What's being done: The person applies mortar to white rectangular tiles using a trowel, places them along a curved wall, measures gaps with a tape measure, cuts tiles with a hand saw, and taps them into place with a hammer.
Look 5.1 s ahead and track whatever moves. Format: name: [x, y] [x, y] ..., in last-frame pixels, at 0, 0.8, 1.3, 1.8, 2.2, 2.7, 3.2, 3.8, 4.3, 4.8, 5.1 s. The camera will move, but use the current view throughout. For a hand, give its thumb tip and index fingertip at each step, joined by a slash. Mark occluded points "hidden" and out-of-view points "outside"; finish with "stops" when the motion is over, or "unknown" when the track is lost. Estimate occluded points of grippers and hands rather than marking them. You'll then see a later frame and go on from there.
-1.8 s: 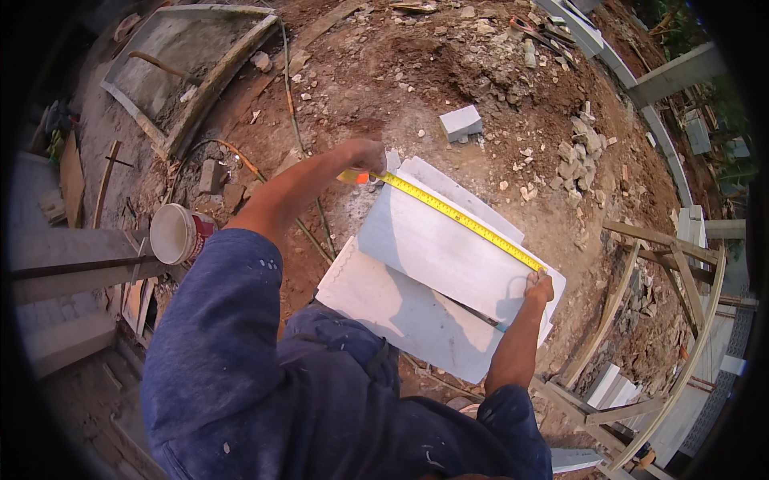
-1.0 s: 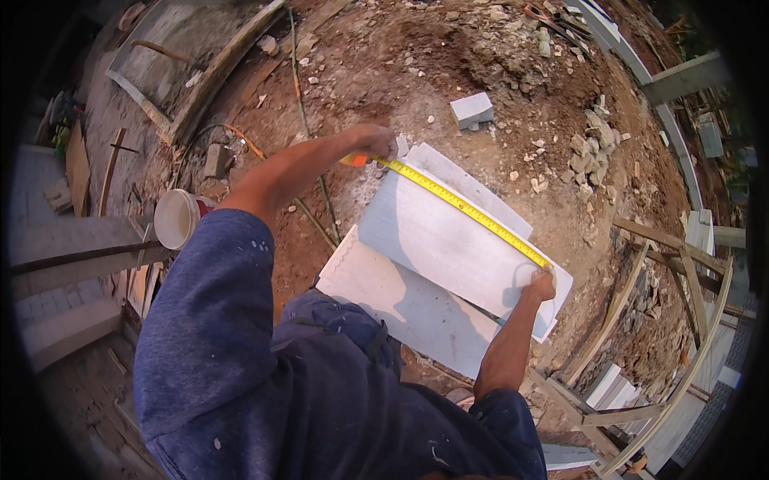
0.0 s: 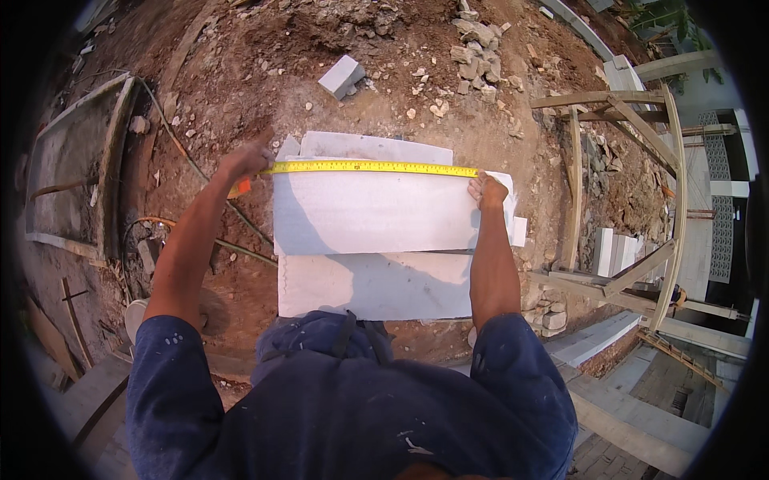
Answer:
orange tape measure: [242, 186] [251, 183] [261, 192] [257, 222] [246, 228] [264, 363] [321, 362] [413, 340] [331, 299] [299, 299] [299, 299]
left hand: [268, 165]/[266, 170] [270, 169]/[273, 168] [281, 180]/[283, 180] [279, 210]/[281, 206] [280, 233]/[281, 230] [292, 336]/[289, 335] [301, 334]/[291, 335] [426, 301]/[406, 297] [318, 293]/[306, 279] [274, 270]/[265, 268] [210, 196]/[212, 208]
right hand: [480, 171]/[478, 173] [485, 168]/[483, 174] [495, 191]/[492, 192] [496, 218]/[490, 216] [484, 249]/[479, 245] [485, 312]/[479, 312] [498, 300]/[492, 298] [406, 312]/[408, 298] [466, 314]/[463, 315] [502, 217]/[486, 217] [502, 201]/[477, 199]

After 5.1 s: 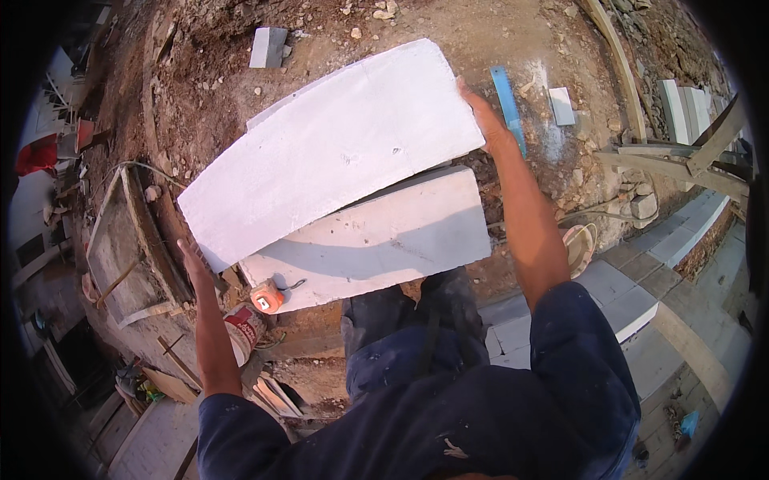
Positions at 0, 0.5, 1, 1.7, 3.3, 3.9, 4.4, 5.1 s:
long white concrete block: [334, 146] [369, 123] [388, 98] [398, 109] stops
hand saw with teal handle: [507, 108] [507, 108] [507, 108] [511, 118] [537, 97] [532, 104] [533, 112] [507, 59]
left hand: [180, 241]/[196, 243] [199, 195]/[207, 205] [210, 164]/[185, 178] [333, 92]/[298, 62] [366, 114]/[341, 98] [362, 111]/[333, 96] [364, 112]/[330, 96] [370, 96]/[337, 85]
right hand: [459, 79]/[438, 92] [498, 70]/[481, 78] [547, 93]/[533, 92] [501, 163]/[503, 159] [570, 206]/[578, 184] [562, 207]/[570, 184] [567, 220]/[572, 194] [572, 112]/[549, 95]

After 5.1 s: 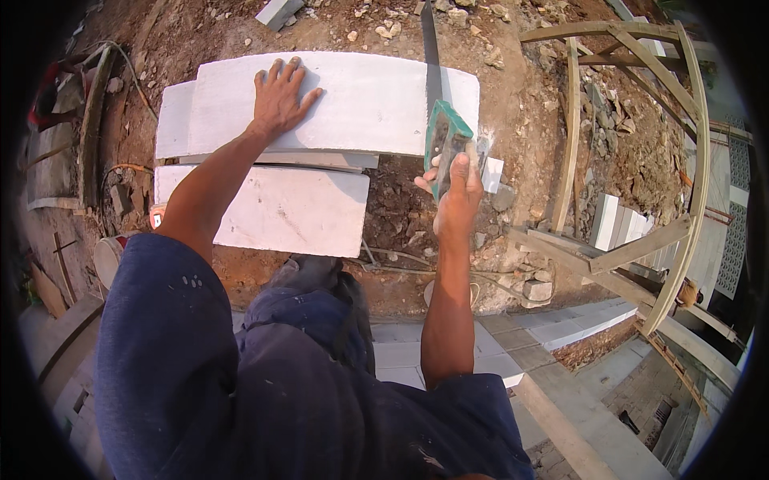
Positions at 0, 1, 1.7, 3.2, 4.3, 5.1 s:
hand saw with teal handle: [437, 102] [437, 205] [442, 85] [427, 111] [456, 177] [432, 143]
left hand: [321, 88]/[303, 68] [405, 71]/[390, 64] [407, 69]/[392, 62] [399, 69]/[382, 68] [384, 62]/[369, 55] [397, 70]/[383, 66]
right hand: [464, 155]/[457, 141] [466, 311]/[445, 294] [477, 123]/[448, 150] [460, 181]/[432, 204] [484, 238]/[448, 241] [480, 202]/[446, 223]

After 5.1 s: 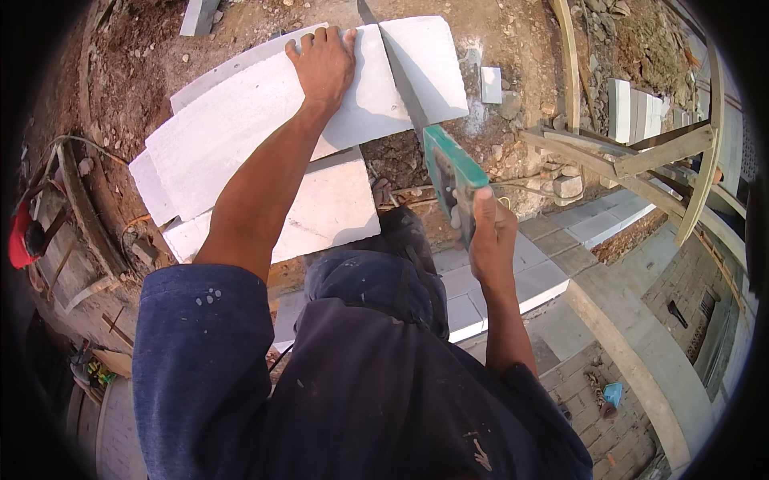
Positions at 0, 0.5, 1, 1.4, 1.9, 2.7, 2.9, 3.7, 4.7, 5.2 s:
hand saw with teal handle: [423, 126] [437, 156] [446, 195] [414, 115] [486, 200] [437, 104] [448, 175] [426, 84] [423, 126] [437, 151]
left hand: [357, 34]/[339, 32] [357, 40]/[340, 33] [356, 33]/[341, 30] [356, 29]/[336, 28] [350, 30]/[327, 27] [350, 24]/[328, 20] [332, 18]/[309, 16] [366, 44]/[350, 45] [363, 39]/[346, 41] [360, 37]/[346, 40]
right hand: [490, 191]/[460, 208] [499, 240]/[465, 245] [503, 284]/[470, 278] [441, 199]/[428, 184] [537, 284]/[508, 280] [416, 139]/[412, 151] [437, 222]/[433, 215] [433, 120]/[439, 132] [483, 177]/[472, 187] [503, 202]/[490, 217]

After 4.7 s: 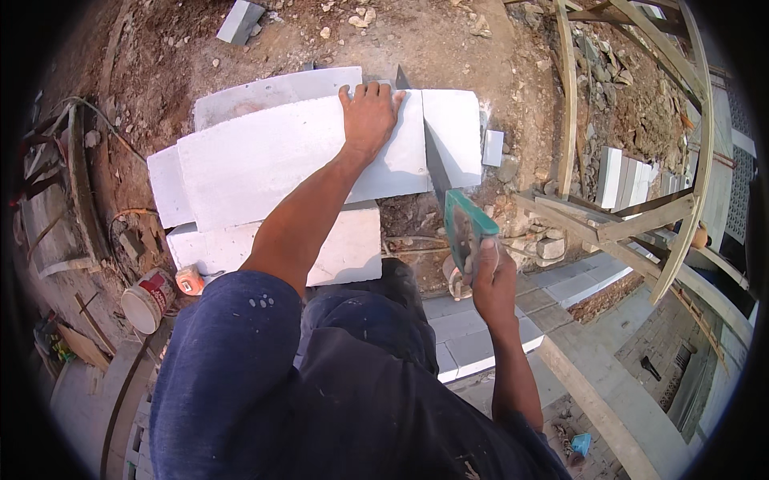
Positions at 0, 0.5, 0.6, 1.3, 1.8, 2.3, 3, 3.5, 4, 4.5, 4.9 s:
hand saw with teal handle: [443, 190] [456, 215] [478, 252] [431, 174] [430, 198] [459, 245] [438, 197] [428, 198] [418, 193] [412, 236] [410, 233]
left hand: [400, 96]/[384, 94] [399, 93]/[385, 93] [412, 94]/[396, 93] [405, 93]/[387, 90] [402, 94]/[386, 90] [403, 91]/[387, 91] [414, 93]/[396, 86] [409, 97]/[388, 90] [401, 85]/[378, 74] [396, 82]/[376, 60] [401, 87]/[378, 69]
right hand: [489, 242]/[475, 248] [503, 264]/[488, 275] [523, 315]/[500, 320] [459, 233]/[449, 236] [459, 274]/[479, 252] [481, 298]/[491, 281] [446, 273]/[460, 259] [443, 262]/[459, 246] [432, 280]/[449, 265] [435, 301]/[461, 281] [440, 264]/[450, 259]

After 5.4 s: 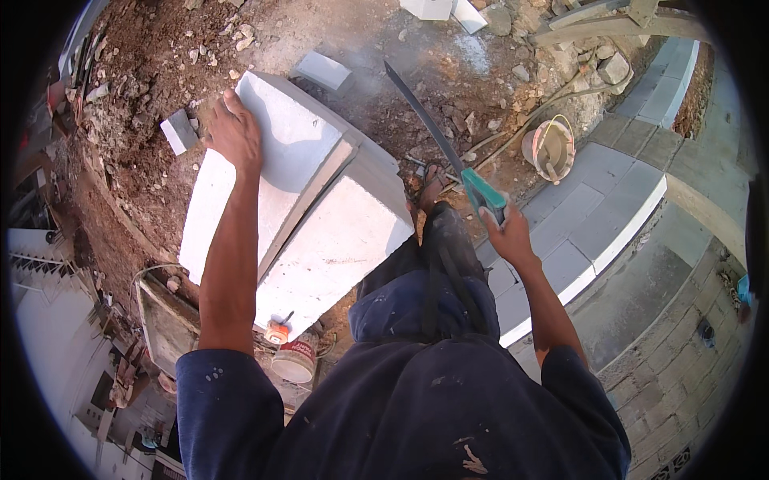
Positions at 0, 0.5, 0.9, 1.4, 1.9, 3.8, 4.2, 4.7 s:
long white concrete block: [262, 174] [262, 174] [262, 174] [253, 184] [269, 221] [499, 138] [507, 141] [535, 153]
hand saw with teal handle: [451, 154] [396, 85] [397, 96] [421, 98] stops
left hand: [231, 91]/[229, 99] [229, 93]/[228, 104] [250, 82]/[241, 94] [215, 285]/[215, 291] [191, 303]/[201, 285] [488, 156]/[484, 119] [487, 160]/[495, 133] [526, 183]/[532, 158]
right hand: [484, 210]/[498, 192] [411, 127]/[416, 105] [377, 113]/[381, 116] [313, 117]/[317, 96] [338, 232]/[345, 215] [459, 234]/[446, 226] [507, 211]/[506, 210] [545, 171]/[546, 171]

